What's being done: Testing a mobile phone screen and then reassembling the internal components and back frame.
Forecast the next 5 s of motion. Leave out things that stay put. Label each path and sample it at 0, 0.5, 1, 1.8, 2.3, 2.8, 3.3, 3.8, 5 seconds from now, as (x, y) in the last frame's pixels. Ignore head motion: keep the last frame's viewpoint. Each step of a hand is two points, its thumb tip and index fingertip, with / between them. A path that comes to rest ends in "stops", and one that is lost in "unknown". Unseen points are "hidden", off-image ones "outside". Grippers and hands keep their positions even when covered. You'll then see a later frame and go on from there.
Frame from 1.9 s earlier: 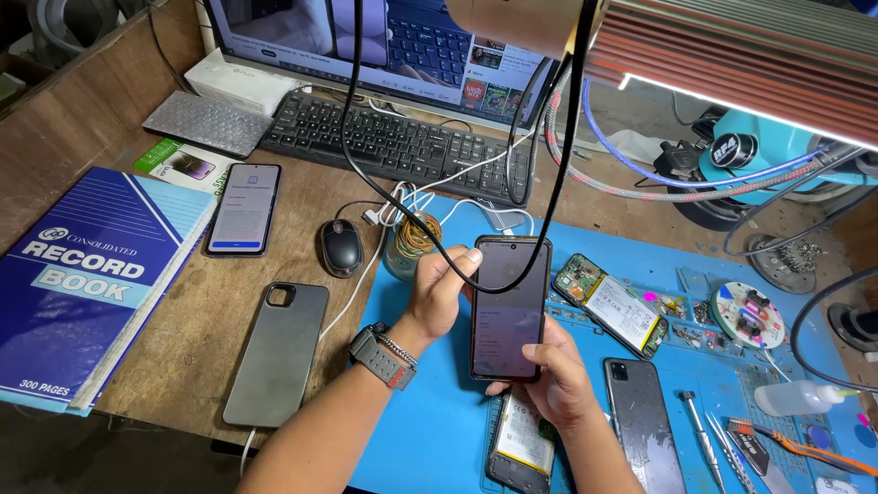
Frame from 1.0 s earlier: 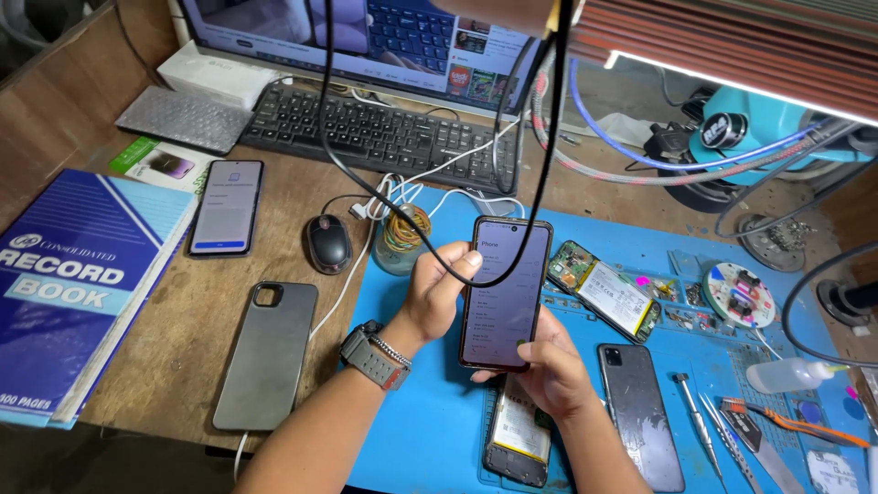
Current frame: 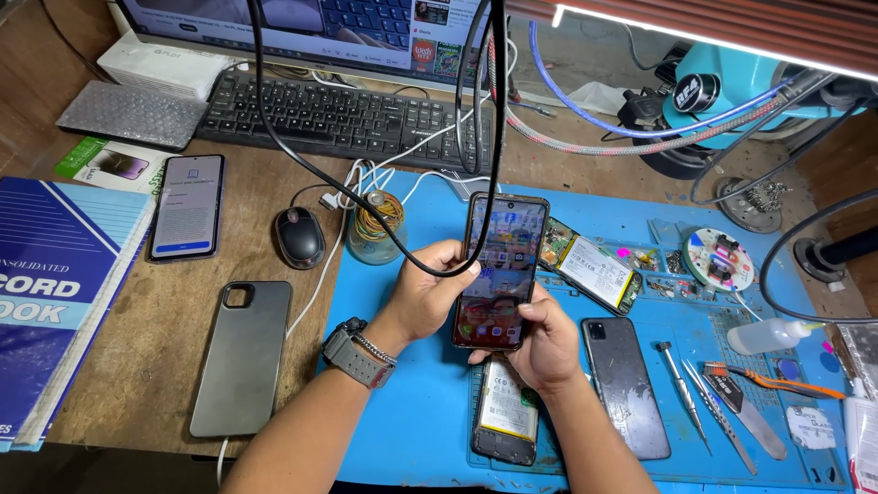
black smartphone with lit screen: (501, 272) (501, 272) (561, 249) (569, 245) (591, 243) (593, 240) (558, 248) (502, 274) (488, 281)
opened black phone with exposed battery: (506, 408) (506, 408) (506, 408) (516, 378) (536, 358) (530, 397) stops
left hand: (480, 257)/(471, 283) (484, 261)/(475, 285) (494, 309)/(471, 290) (485, 430)/(533, 415) (535, 395)/(536, 388) (551, 435)/(534, 437) (519, 465)/(515, 471) (457, 239)/(465, 230) (475, 248)/(458, 280)
right hand: (521, 308)/(492, 282) (511, 302)/(491, 283) (576, 288)/(538, 267) (583, 272)/(553, 260) (609, 270)/(571, 257) (614, 271)/(564, 249) (577, 282)/(531, 257) (511, 304)/(488, 287) (499, 309)/(482, 293)

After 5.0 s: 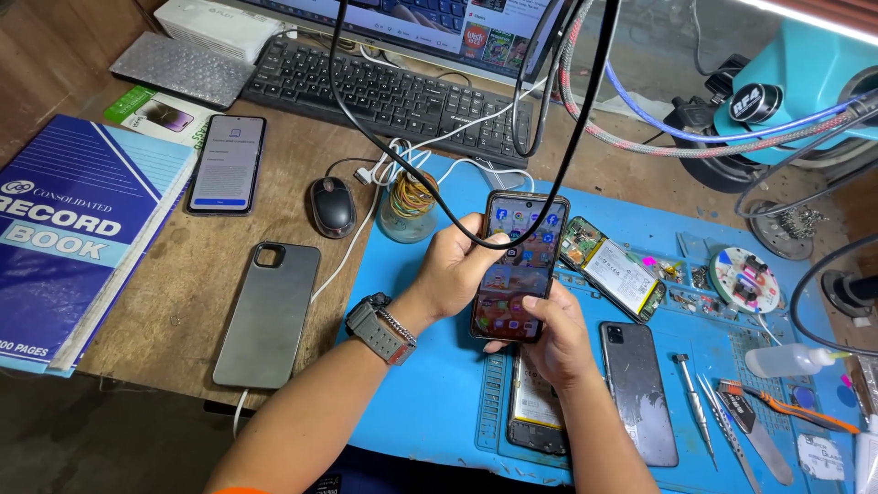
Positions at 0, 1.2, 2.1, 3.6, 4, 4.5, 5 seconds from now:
left hand: (513, 231)/(491, 261) (498, 217)/(474, 257) (495, 234)/(476, 271) (497, 233)/(481, 270) (495, 234)/(479, 270) (493, 227)/(482, 259) (498, 216)/(491, 241)
right hand: (525, 297)/(508, 280) (517, 295)/(499, 288) (542, 300)/(519, 273) (537, 301)/(517, 273) (540, 302)/(518, 271) (533, 305)/(511, 281) (520, 305)/(504, 291)

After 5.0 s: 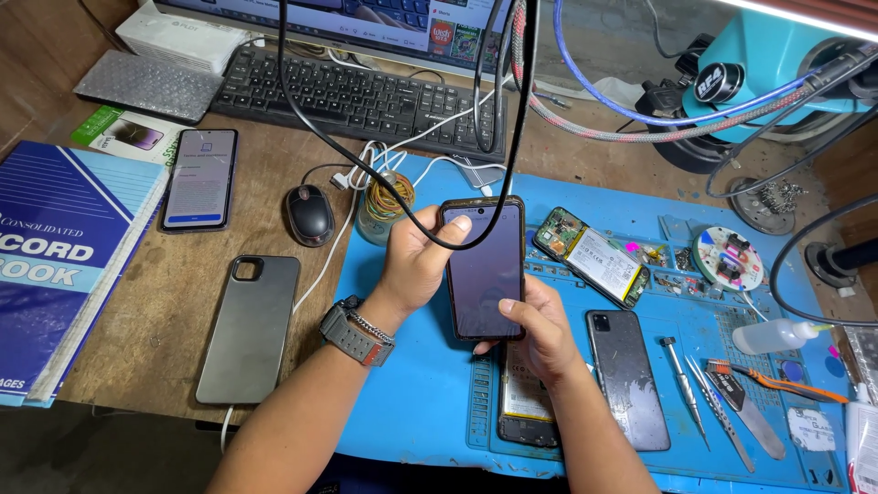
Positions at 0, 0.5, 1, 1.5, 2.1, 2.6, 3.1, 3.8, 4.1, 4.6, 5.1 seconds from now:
black smartphone with lit screen: (484, 269) (520, 254) (524, 250) (523, 254) (478, 274) (524, 253) stops
left hand: (471, 214)/(466, 240) (487, 241)/(484, 267) (511, 292)/(521, 236) (513, 284)/(525, 245) (468, 225)/(479, 225) (513, 290)/(527, 232) (504, 302)/(512, 222) (503, 301)/(520, 237) (503, 300)/(523, 240) stops
right hand: (500, 302)/(484, 289) (536, 293)/(510, 265) (536, 295)/(516, 251) (539, 294)/(514, 252) (496, 311)/(475, 281) (547, 290)/(516, 252) (537, 296)/(513, 256) stops

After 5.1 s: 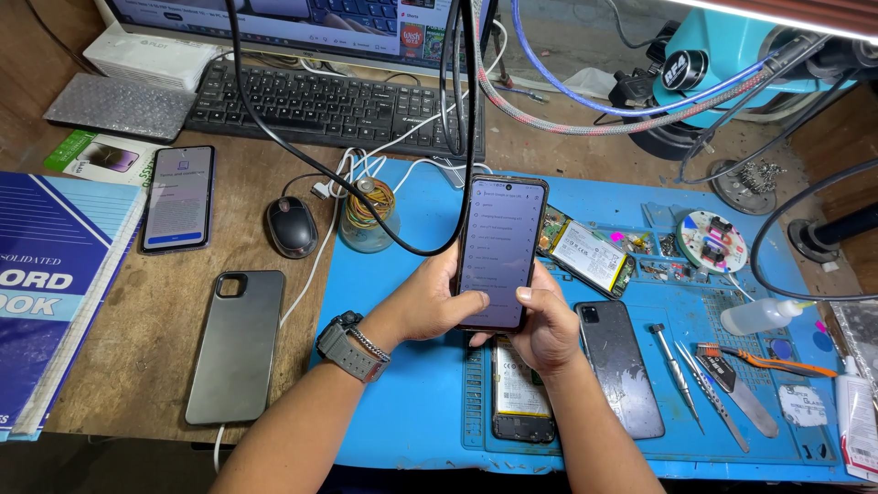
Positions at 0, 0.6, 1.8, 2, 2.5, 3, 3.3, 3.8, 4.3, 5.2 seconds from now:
left hand: (483, 296)/(504, 241) (466, 236)/(464, 253) (473, 303)/(503, 272) (480, 290)/(500, 265) (466, 294)/(501, 266) (474, 294)/(501, 270) (478, 291)/(501, 264) (473, 294)/(502, 261) (471, 301)/(502, 263) (472, 289)/(501, 269)
right hand: (519, 294)/(493, 253) (509, 300)/(482, 263) (490, 294)/(498, 257) (508, 305)/(499, 254) (516, 319)/(495, 252) (509, 320)/(495, 259) (490, 317)/(493, 257) (500, 323)/(499, 251) (486, 315)/(499, 253) (491, 323)/(492, 256)

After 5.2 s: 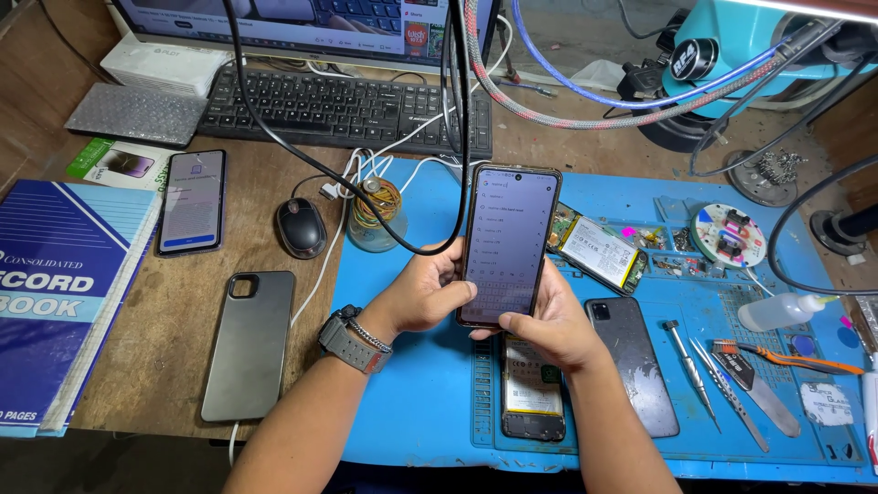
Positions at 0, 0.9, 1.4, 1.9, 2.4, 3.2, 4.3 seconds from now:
black smartphone with lit screen: (509, 247) (507, 249) (496, 256) (475, 266) (481, 265) stops
left hand: (477, 288)/(506, 267) (479, 288)/(502, 268) (488, 252)/(473, 277) (468, 246)/(482, 235) (463, 247)/(491, 208) (460, 242)/(488, 197) (459, 250)/(489, 202)
right hand: (497, 321)/(497, 254) (524, 327)/(495, 247) (525, 341)/(486, 256) (506, 338)/(467, 266) (507, 320)/(473, 271) (507, 323)/(475, 272) (508, 328)/(475, 277)

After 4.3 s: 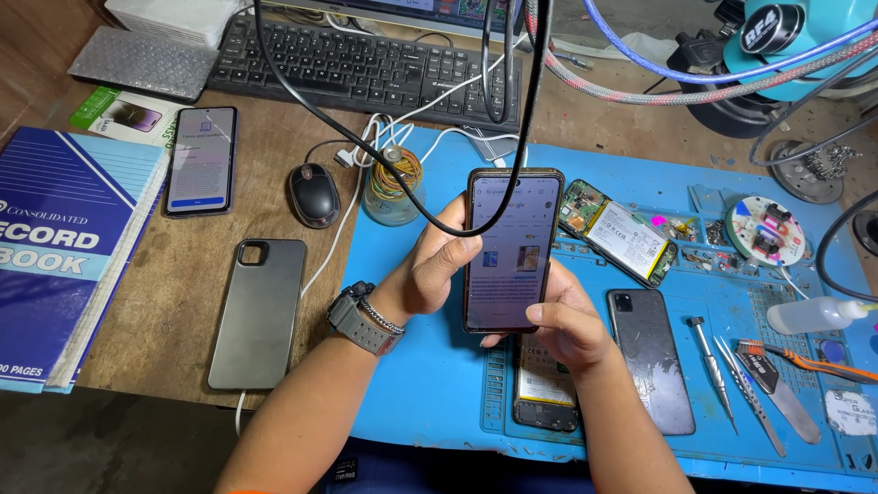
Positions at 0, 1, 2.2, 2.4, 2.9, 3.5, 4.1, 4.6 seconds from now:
black smartphone with lit screen: (512, 251) (481, 255) (540, 222) stops
left hand: (487, 231)/(521, 180) (475, 204)/(477, 193) (502, 279)/(536, 215) (497, 279)/(542, 224) (496, 280)/(540, 238) stops
right hand: (531, 317)/(498, 260) (492, 331)/(477, 276) (548, 308)/(527, 228) (547, 307)/(526, 230) (548, 315)/(525, 235) (542, 304)/(523, 238) (543, 307)/(523, 238) (548, 301)/(523, 237)

